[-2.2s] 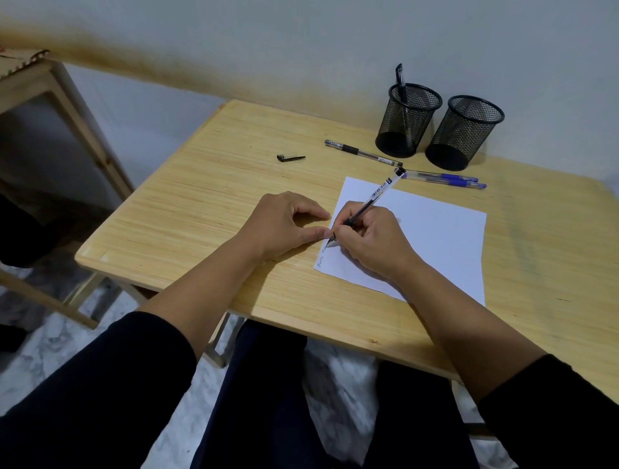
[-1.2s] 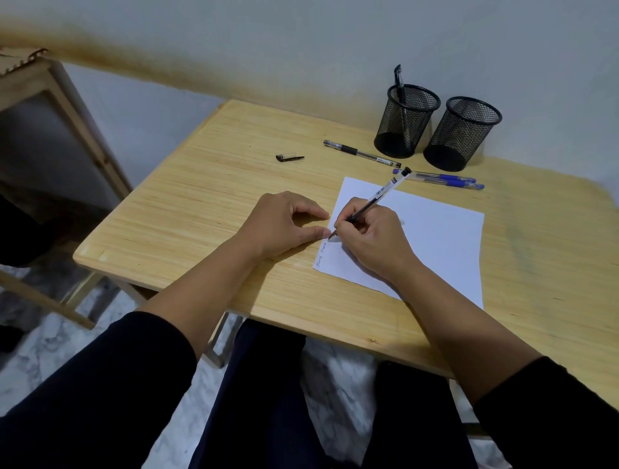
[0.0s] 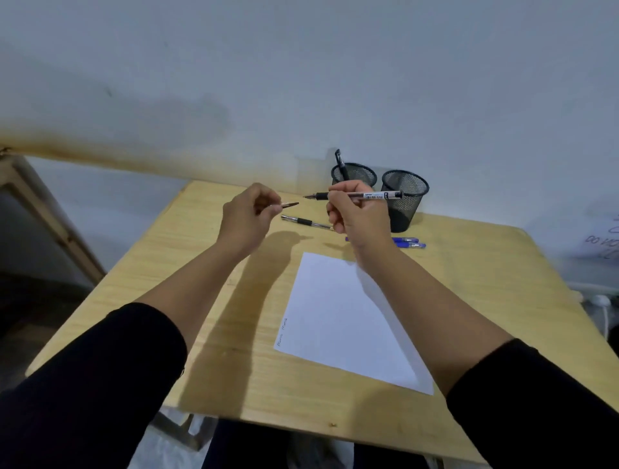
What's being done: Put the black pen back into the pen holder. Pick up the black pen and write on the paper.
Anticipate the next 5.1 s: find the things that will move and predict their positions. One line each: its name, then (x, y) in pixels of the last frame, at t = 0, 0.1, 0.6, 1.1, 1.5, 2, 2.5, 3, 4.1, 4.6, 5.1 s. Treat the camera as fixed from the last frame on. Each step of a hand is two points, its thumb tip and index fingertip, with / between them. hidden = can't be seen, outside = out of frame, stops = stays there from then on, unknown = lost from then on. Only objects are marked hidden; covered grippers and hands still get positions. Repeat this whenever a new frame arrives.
black gel pen: (354, 195) (359, 183) (377, 159) (371, 179) (336, 181) (380, 155) (358, 170) (352, 178) stops
black gel pen: (313, 224) (313, 224) (313, 224) (313, 224) (313, 224) (313, 224) (313, 224) (313, 224) (294, 197) (360, 194) (350, 236)
black pen cap: (285, 206) (294, 191) (327, 165) (325, 182) (308, 160) (378, 107) (360, 140) (353, 154) stops
black pen cap: (289, 219) (289, 219) (289, 219) (289, 219) (289, 219) (289, 219) (289, 219) hidden (265, 201) (231, 225) (262, 256)
left hand: (278, 205)/(279, 202) (287, 191)/(287, 186) (318, 169)/(324, 159) (315, 182)/(324, 178) (299, 152)/(310, 150) (356, 146)/(347, 130) (354, 173)/(345, 166) (323, 193)/(316, 173) (263, 199)/(271, 199) (228, 215)/(238, 221) (262, 258)/(265, 252)
right hand: (331, 198)/(331, 193) (335, 184)/(336, 181) (352, 153)/(357, 157) (346, 172)/(351, 179) (362, 174)/(350, 180) (378, 143)/(378, 139) (359, 165)/(362, 162) (347, 182)/(340, 171) (307, 196)/(305, 199) (331, 192)/(335, 203) (323, 236)/(321, 242)

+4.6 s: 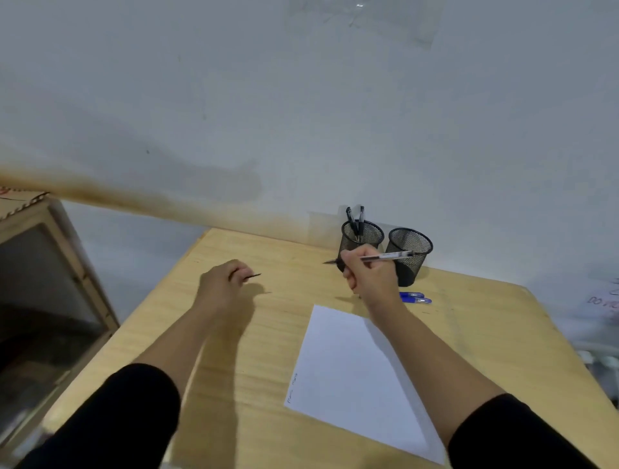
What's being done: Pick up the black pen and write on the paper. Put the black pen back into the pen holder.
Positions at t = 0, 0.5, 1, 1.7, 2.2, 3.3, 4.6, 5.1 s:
black gel pen: (370, 257) (361, 295) (348, 332) (327, 328) (330, 326) (332, 325) (360, 292) (371, 288)
black pen cap: (249, 277) (275, 307) (272, 310) (272, 310) (272, 310) (272, 310) (310, 302) (324, 299)
left hand: (245, 267)/(254, 272) (274, 310)/(278, 303) (295, 362)/(300, 351) (295, 361)/(299, 349) (295, 361)/(298, 348) (295, 361)/(298, 348) (303, 307)/(309, 303) (318, 299)/(328, 299)
right hand: (343, 252)/(348, 263) (335, 293)/(333, 299) (320, 353)/(317, 353) (306, 349)/(303, 355) (308, 345)/(305, 353) (309, 342)/(307, 349) (338, 295)/(337, 297) (344, 291)/(345, 295)

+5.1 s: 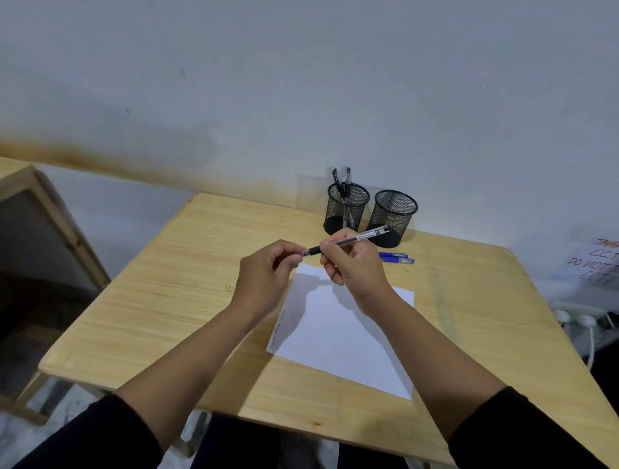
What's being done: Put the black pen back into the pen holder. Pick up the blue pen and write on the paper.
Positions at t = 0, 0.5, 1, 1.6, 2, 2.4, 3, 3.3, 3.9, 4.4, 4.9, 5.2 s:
black gel pen: (347, 241) (336, 257) (350, 248) (385, 158) (362, 192) (355, 196) stops
blue gel pen: (385, 254) (385, 254) (385, 254) (385, 254) (385, 254) (385, 254) (385, 254) (387, 253) (401, 243) (366, 219) (361, 218) (360, 222)
black pen cap: (303, 253) (295, 254) (343, 210) (401, 135) (365, 178) (359, 176) stops
blue pen cap: (399, 255) (399, 255) (399, 255) (399, 255) (399, 255) (399, 255) (409, 248) (414, 243) (426, 234) (353, 208) (322, 212) (318, 219)
left hand: (297, 254)/(307, 253) (293, 254)/(303, 251) (343, 212)/(350, 189) (349, 196)/(335, 183) (348, 197)/(334, 184) (367, 204)/(356, 193) (380, 253)/(382, 244) (383, 252)/(385, 244) (395, 244)/(396, 243) (362, 205)/(366, 198) (328, 209)/(332, 207) (322, 223)/(329, 216)
right hand: (322, 246)/(323, 249) (327, 257)/(322, 253) (344, 245)/(339, 242) (380, 158)/(380, 159) (367, 180)/(368, 177) (388, 199)/(387, 191) (409, 257)/(403, 246) (404, 258)/(399, 252) (419, 233)/(423, 227) (360, 224)/(359, 233) (354, 210)/(350, 213) (341, 219)/(343, 223)

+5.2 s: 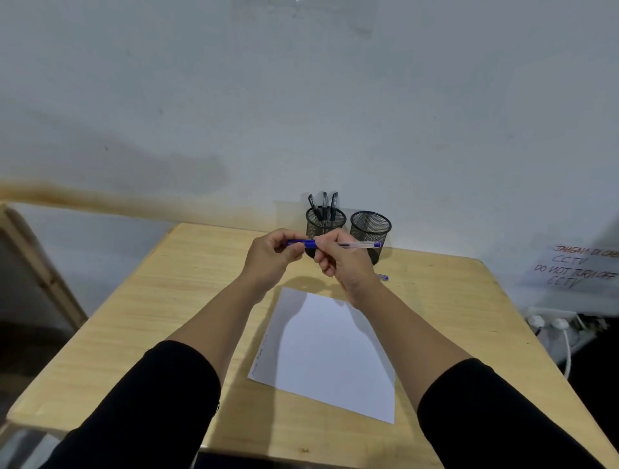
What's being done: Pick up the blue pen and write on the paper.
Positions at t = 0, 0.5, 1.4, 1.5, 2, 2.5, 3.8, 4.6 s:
blue gel pen: (336, 244) (365, 242) (326, 290) (320, 287) (300, 291) (298, 293) (302, 291) (321, 278)
blue pen cap: (296, 243) (235, 243) (241, 293) stops
left hand: (300, 246)/(306, 239) (243, 249)/(247, 241) (267, 319)/(269, 311) (268, 328)/(270, 318) (267, 333)/(269, 318) (267, 334)/(269, 318) (266, 333)/(270, 317) (243, 297)/(237, 277)
right hand: (318, 241)/(319, 246) (340, 236)/(343, 243) (300, 296)/(295, 296) (297, 302)/(291, 301) (282, 305)/(279, 314) (277, 310)/(273, 315) (282, 307)/(280, 313) (295, 287)/(292, 288)

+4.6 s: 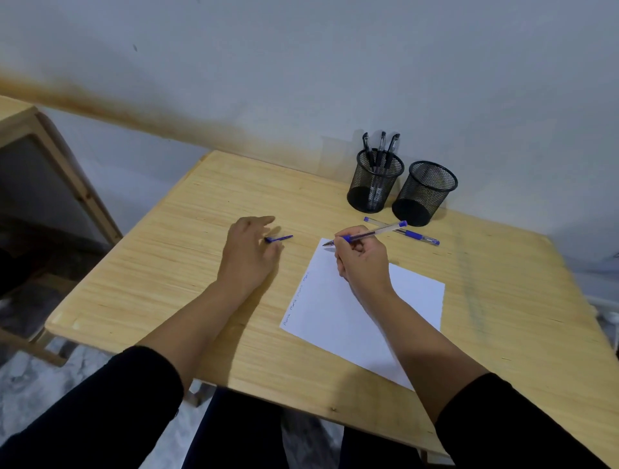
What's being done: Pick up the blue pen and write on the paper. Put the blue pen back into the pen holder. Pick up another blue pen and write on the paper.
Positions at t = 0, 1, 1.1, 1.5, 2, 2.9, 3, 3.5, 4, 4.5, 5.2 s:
blue gel pen: (366, 234) (387, 208) (393, 209) (387, 225) (415, 226) (454, 183) (441, 191) (437, 186) stops
blue gel pen: (402, 231) (402, 231) (402, 231) (402, 231) (402, 231) (402, 231) (402, 231) (403, 232) (412, 216) (389, 180) (340, 188)
blue pen cap: (278, 239) (334, 218) (338, 218) (339, 218) (421, 181) (483, 164) (468, 174) (463, 172) stops
blue pen cap: (430, 240) (430, 240) (430, 240) (430, 240) (430, 240) (430, 240) (430, 240) (429, 240) (444, 215) (392, 204) (295, 184)
left hand: (278, 242)/(273, 219) (336, 217)/(343, 214) (337, 217)/(345, 216) (340, 214)/(347, 216) (417, 191)/(438, 161) (442, 189)/(421, 171) (442, 189)/(422, 171) (401, 227)/(402, 223) (407, 217)/(411, 217) (389, 166)/(391, 158) (287, 182)/(293, 180)
right hand: (338, 240)/(334, 241) (363, 210)/(368, 214) (365, 209)/(369, 215) (385, 225)/(380, 221) (414, 235)/(411, 230) (457, 172)/(455, 176) (456, 174)/(456, 178) (432, 236)/(436, 232) (436, 218)/(436, 212) (391, 185)/(376, 172) (327, 184)/(322, 180)

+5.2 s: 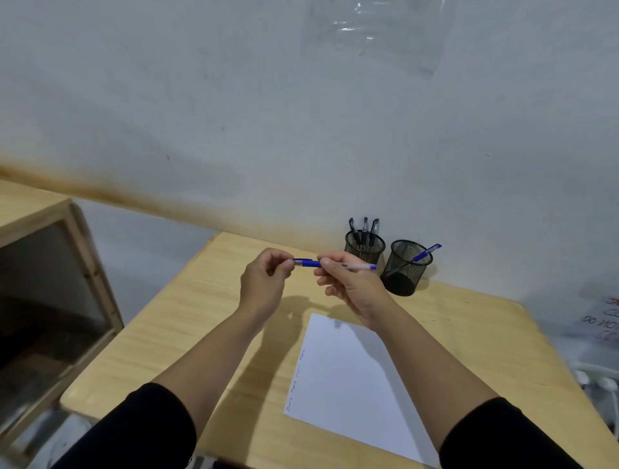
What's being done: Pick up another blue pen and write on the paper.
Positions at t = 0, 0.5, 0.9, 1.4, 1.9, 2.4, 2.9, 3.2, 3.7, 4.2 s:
blue gel pen: (333, 265) (336, 277) (370, 273) (370, 299) (370, 320) (336, 311) stops
blue pen cap: (296, 262) (296, 276) (266, 266) (284, 312) stops
left hand: (290, 260)/(294, 259) (304, 278)/(310, 271) (271, 274)/(277, 266) (287, 315)/(291, 309) (292, 330)/(297, 317) (301, 349)/(303, 336) stops
right hand: (323, 262)/(318, 259) (321, 274)/(320, 279) (350, 271)/(352, 277) (354, 293)/(341, 290) (345, 323)/(336, 317) (319, 329)/(316, 333) (315, 333)/(315, 336) (317, 332)/(315, 336) stops

